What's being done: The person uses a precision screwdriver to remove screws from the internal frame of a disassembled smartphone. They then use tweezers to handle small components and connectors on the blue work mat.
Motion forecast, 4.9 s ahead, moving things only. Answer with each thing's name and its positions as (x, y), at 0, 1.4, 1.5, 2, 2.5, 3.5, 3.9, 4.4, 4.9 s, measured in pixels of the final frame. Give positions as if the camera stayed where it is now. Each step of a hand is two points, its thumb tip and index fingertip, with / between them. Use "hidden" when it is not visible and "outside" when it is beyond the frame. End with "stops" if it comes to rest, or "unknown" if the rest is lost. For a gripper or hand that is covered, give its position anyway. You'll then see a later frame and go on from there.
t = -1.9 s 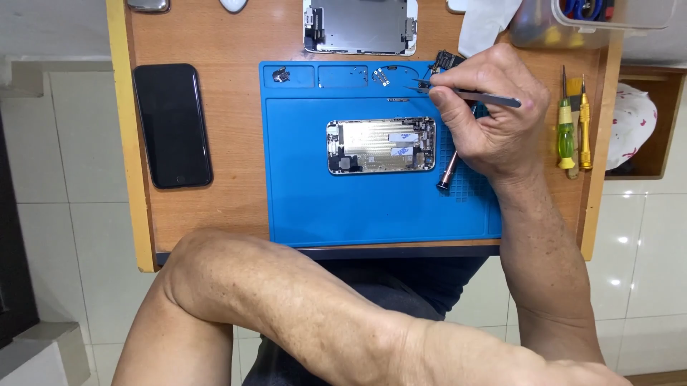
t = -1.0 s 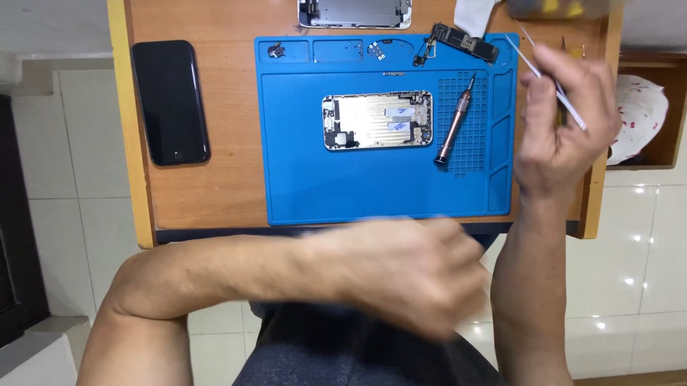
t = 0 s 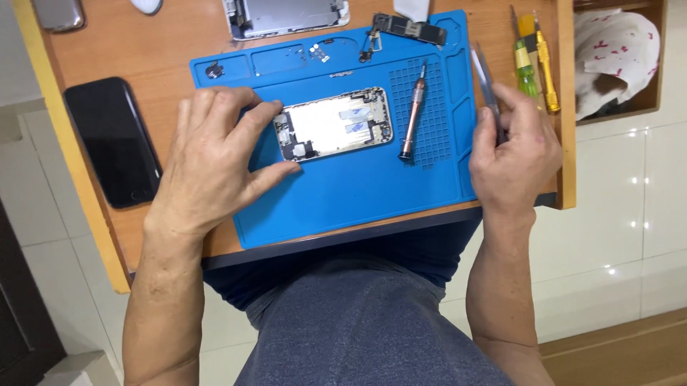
metal tweezers: (489, 94) (461, 102) stops
copper precision screwdriver: (413, 113) (413, 113) (413, 113) (426, 127) (438, 124) (324, 137) stops
left hand: (302, 169)/(274, 103) (293, 146)/(271, 106) stops
right hand: (489, 107)/(498, 88) (420, 137)/(426, 120) (396, 146)/(409, 120) (452, 153)/(431, 135) (443, 122)/(454, 101) (331, 161)/(337, 134) (330, 158)/(336, 134) (332, 157)/(337, 134) (321, 151)/(333, 130)

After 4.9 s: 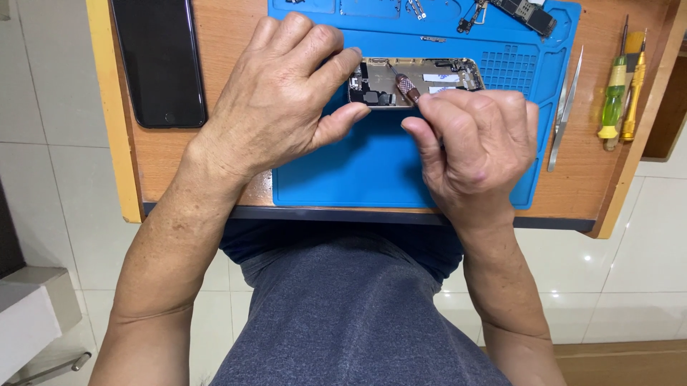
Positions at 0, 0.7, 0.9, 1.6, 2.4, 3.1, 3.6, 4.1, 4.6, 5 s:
right hand: (408, 121)/(423, 102) (408, 114)/(420, 105) (413, 111)/(423, 104) (413, 112)/(422, 97) (416, 98)/(414, 86) (414, 98)/(418, 90) (413, 100)/(417, 90) (418, 107)/(424, 98) stops

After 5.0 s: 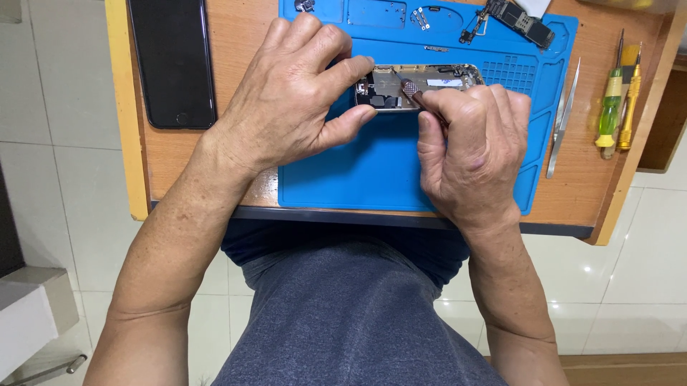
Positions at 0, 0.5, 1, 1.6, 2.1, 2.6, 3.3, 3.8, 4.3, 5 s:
copper precision screwdriver: (421, 103) (424, 101) (425, 100) (426, 101) (469, 64) (462, 66) (458, 69) (458, 68) (498, 69) (493, 67)
left hand: (377, 110)/(366, 62) (378, 110)/(366, 61) (379, 111)/(366, 63) (377, 111)/(365, 61) (375, 135)/(368, 59) (374, 29)/(363, 39) (382, 25)/(400, 27) (396, 26)/(421, 14) (404, 39)/(414, 21) (389, 55)/(390, 42)
right hand: (422, 114)/(429, 101) (424, 115)/(436, 93) (424, 113)/(435, 90) (435, 109)/(436, 95) (475, 81)/(472, 63) (464, 78)/(462, 56) (457, 80)/(459, 54) (456, 80)/(456, 57) (500, 81)/(500, 65) (496, 76)/(501, 61)

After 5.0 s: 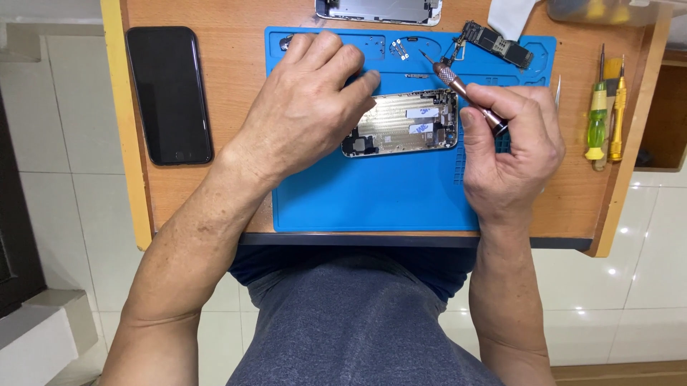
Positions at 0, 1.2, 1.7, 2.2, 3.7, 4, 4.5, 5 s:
copper precision screwdriver: (466, 95) (445, 127) (440, 132) (426, 133) (397, 132) (397, 132) (397, 131) (413, 131)
left hand: (370, 87)/(368, 76) (354, 172)/(335, 100) (354, 160)/(331, 107) (362, 148)/(335, 103) (367, 146)/(330, 112) stops
right hand: (469, 105)/(474, 89) (450, 144)/(454, 121) (444, 149)/(447, 125) (426, 160)/(432, 131) (397, 158)/(402, 131) (397, 158)/(403, 131) (397, 158)/(403, 131) (411, 157)/(418, 131)

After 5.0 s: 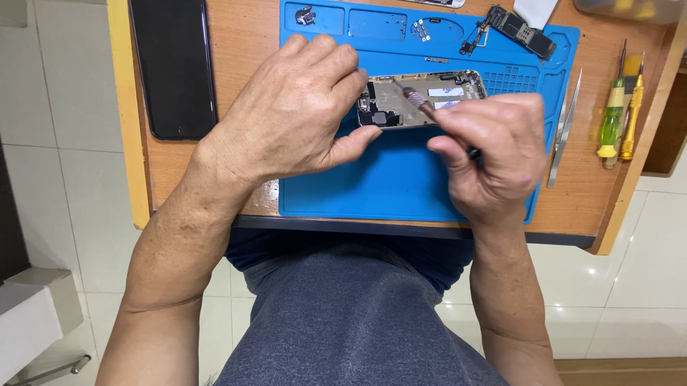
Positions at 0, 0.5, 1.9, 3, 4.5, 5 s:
copper precision screwdriver: (435, 116) (523, 102) (408, 123) (401, 121) stops
right hand: (431, 143)/(439, 117) (528, 120)/(527, 99) (400, 151)/(409, 124) (395, 144)/(401, 126) (406, 130)/(410, 117) (406, 129)/(410, 118)

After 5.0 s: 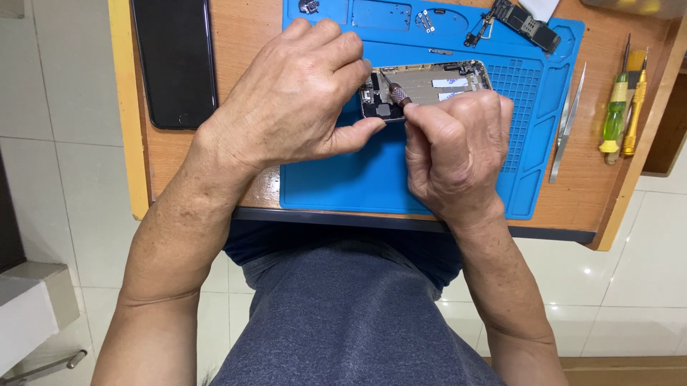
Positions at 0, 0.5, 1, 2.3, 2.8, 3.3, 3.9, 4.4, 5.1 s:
right hand: (409, 120)/(413, 109) (412, 117)/(417, 102) (414, 117)/(421, 99) (418, 111)/(422, 98) (423, 108)/(420, 92) (427, 110)/(425, 96) (427, 110)/(422, 99) (424, 111)/(419, 101) (414, 116)/(415, 95)

